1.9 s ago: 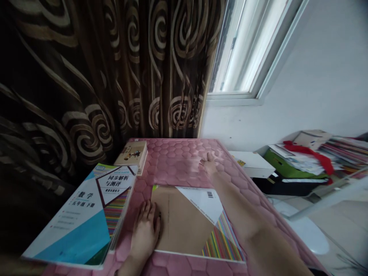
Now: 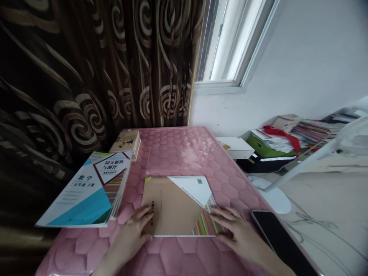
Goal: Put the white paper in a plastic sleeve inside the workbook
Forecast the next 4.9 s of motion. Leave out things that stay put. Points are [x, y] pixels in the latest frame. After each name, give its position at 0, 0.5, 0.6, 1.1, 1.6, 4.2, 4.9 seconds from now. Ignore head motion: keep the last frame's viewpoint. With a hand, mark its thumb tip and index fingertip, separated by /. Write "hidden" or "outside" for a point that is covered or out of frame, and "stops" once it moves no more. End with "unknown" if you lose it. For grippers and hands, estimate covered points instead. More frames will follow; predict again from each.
workbook with tan and white cover: [179, 205] [180, 205] [181, 206] [181, 209] [179, 204] [184, 220] [183, 224]
clear plastic sleeve: [174, 156] [174, 156] [174, 156] [174, 156] [174, 156] [178, 165] [176, 168]
left hand: [144, 236]/[154, 215] [145, 233]/[152, 218] [147, 232]/[153, 219] [146, 198]/[145, 201] [151, 181]/[150, 185] [153, 170]/[153, 168] [149, 179]/[150, 168]
right hand: [218, 234]/[208, 216] [217, 228]/[210, 226] [217, 222]/[211, 224] [218, 200]/[216, 201] [189, 182]/[186, 174] [161, 196]/[162, 186] [161, 199]/[166, 191]

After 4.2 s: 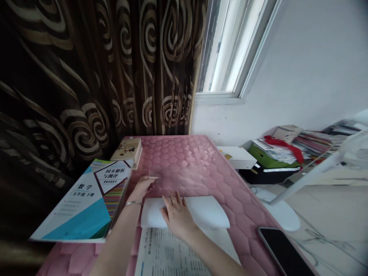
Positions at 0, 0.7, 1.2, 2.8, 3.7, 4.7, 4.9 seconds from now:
workbook with tan and white cover: [187, 236] [186, 241] [186, 242] [187, 243] [188, 245] stops
clear plastic sleeve: [179, 175] [177, 178] [176, 188] [174, 187] [174, 191] [175, 194] [176, 194]
left hand: [154, 180]/[155, 178] [151, 190]/[151, 178] [152, 193]/[153, 191] [149, 201]/[147, 199] [148, 206]/[143, 200] [179, 210]/[184, 205] [179, 212]/[185, 209]
right hand: [163, 209]/[164, 197] [163, 212]/[168, 203] [174, 201]/[176, 205] unknown

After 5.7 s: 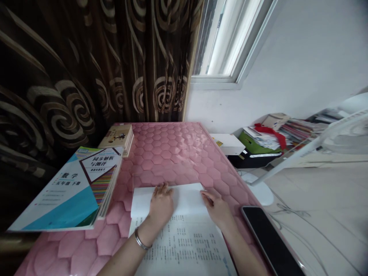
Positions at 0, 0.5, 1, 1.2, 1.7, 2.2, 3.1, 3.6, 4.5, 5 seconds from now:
workbook with tan and white cover: [178, 226] [178, 225] [178, 223] [179, 224] [178, 223] [178, 223] [178, 219] [177, 216] [176, 224] [178, 227]
clear plastic sleeve: [166, 179] [165, 179] [164, 177] [165, 178] [164, 176] [163, 173] [163, 172] [168, 163] [168, 177] [167, 178]
left hand: [168, 197]/[172, 191] [186, 194]/[183, 182] [193, 191]/[189, 179] [194, 192]/[191, 180] [194, 191]/[194, 179] [194, 191]/[193, 179] [198, 189]/[197, 175] [168, 183]/[172, 180] [132, 200]/[134, 206] [131, 205]/[136, 208]
right hand: [204, 195]/[199, 193] [204, 194]/[198, 192] [203, 190]/[196, 190] [201, 191]/[195, 192] [201, 188]/[195, 188] [200, 186]/[194, 185] [199, 179]/[200, 187] [205, 178]/[204, 183] [205, 186]/[207, 195] [203, 185]/[204, 194]

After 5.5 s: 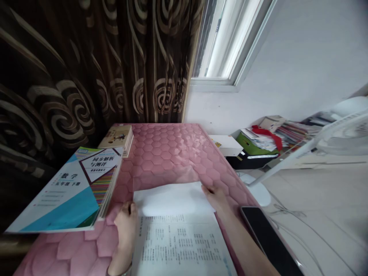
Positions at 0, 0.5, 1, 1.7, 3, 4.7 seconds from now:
clear plastic sleeve: [166, 179] [168, 178] [168, 180] [168, 179] [175, 180] [172, 182]
left hand: [131, 204]/[136, 208] [131, 202]/[135, 205] [132, 199]/[136, 205] [134, 198]/[137, 204] [136, 194]/[137, 199] [132, 204]/[137, 208]
right hand: [203, 186]/[205, 195] [205, 187]/[207, 196] [204, 188]/[203, 195] [203, 186]/[202, 193] [212, 195]/[211, 200] [208, 197]/[207, 206]

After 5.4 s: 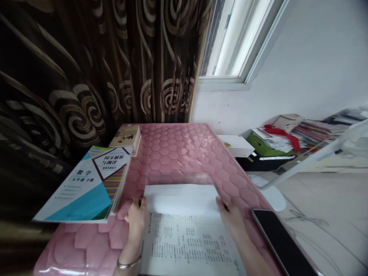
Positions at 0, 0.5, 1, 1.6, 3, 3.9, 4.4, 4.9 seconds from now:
workbook with tan and white cover: [185, 227] [186, 229] [187, 227] [186, 227] [187, 225] [186, 224] [187, 224] [186, 217]
clear plastic sleeve: [179, 182] [181, 184] [180, 181] [180, 182] [181, 181] [181, 177] [183, 175] [184, 168]
left hand: [142, 199]/[146, 203] [144, 200]/[146, 204] [143, 199]/[148, 204] [144, 199]/[147, 205] [143, 199]/[145, 204] [145, 195]/[140, 196] [149, 196]/[148, 202] unknown

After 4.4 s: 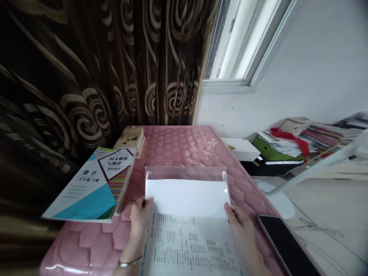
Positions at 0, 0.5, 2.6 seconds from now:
right hand: [224, 204]/[223, 210] [223, 195]/[223, 204] unknown

